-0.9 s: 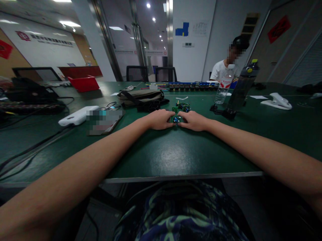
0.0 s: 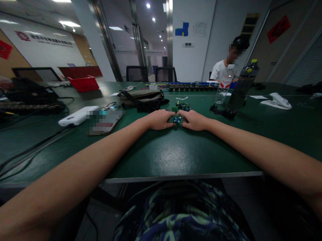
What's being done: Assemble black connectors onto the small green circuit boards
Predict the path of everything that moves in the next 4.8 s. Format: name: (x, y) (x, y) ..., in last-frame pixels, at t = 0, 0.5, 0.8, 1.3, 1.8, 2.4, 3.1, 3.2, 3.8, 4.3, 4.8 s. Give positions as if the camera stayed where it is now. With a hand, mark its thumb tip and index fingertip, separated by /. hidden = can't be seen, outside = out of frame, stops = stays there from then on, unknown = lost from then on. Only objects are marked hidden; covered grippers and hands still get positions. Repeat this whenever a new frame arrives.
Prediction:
small black connector: hidden (187, 110) (189, 114) (183, 118) (182, 118) hidden hidden hidden hidden hidden hidden
right hand: (182, 123)/(176, 119) (190, 110)/(187, 111) (192, 117)/(186, 116) (185, 116)/(180, 117) (184, 118)/(181, 122) (179, 124)/(176, 116) (178, 123)/(177, 118) stops

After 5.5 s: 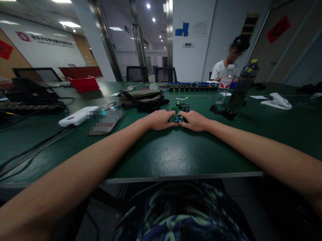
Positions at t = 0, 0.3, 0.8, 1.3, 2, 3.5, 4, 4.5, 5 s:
left hand: (177, 125)/(173, 119) (177, 125)/(173, 120) (177, 125)/(173, 120) (177, 124)/(171, 119) (176, 125)/(170, 122) (176, 121)/(174, 115) (175, 122)/(175, 116) (175, 121)/(175, 115) (172, 121)/(171, 115)

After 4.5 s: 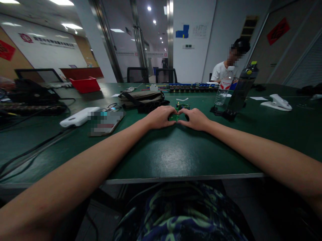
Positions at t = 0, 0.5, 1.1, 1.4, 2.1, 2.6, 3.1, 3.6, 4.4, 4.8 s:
left hand: (175, 122)/(175, 116) (173, 122)/(172, 116) (173, 123)/(171, 116) (173, 123)/(170, 116) (173, 122)/(171, 117) (174, 121)/(172, 117) (175, 117)/(171, 117) (175, 114)/(170, 117) stops
right hand: (178, 122)/(177, 115) (178, 122)/(178, 115) (179, 122)/(178, 115) (179, 122)/(178, 115) (178, 122)/(178, 115) (178, 120)/(179, 115) (179, 117)/(180, 117) (180, 116)/(181, 117) (180, 121)/(180, 118) (180, 120)/(180, 117)

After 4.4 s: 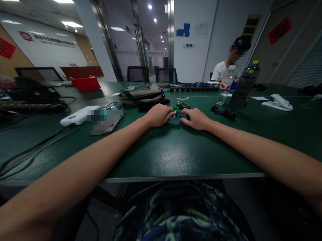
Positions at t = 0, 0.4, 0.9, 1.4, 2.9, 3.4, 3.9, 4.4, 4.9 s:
left hand: (175, 114)/(169, 117) (174, 114)/(169, 117) (175, 112)/(170, 119) (171, 116)/(172, 114) (174, 121)/(173, 116) stops
right hand: (180, 120)/(181, 117) (181, 119)/(181, 116) (180, 117)/(179, 108) (179, 118)/(178, 111) stops

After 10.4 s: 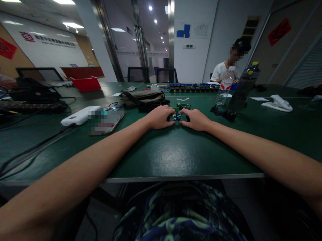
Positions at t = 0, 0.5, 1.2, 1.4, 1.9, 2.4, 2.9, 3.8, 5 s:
left hand: (174, 123)/(173, 118) (174, 123)/(174, 118) (175, 123)/(174, 118) (174, 123)/(174, 117) (175, 124)/(175, 118) (176, 124)/(176, 118) (176, 123)/(176, 118) (176, 124)/(174, 119) (179, 123)/(179, 115)

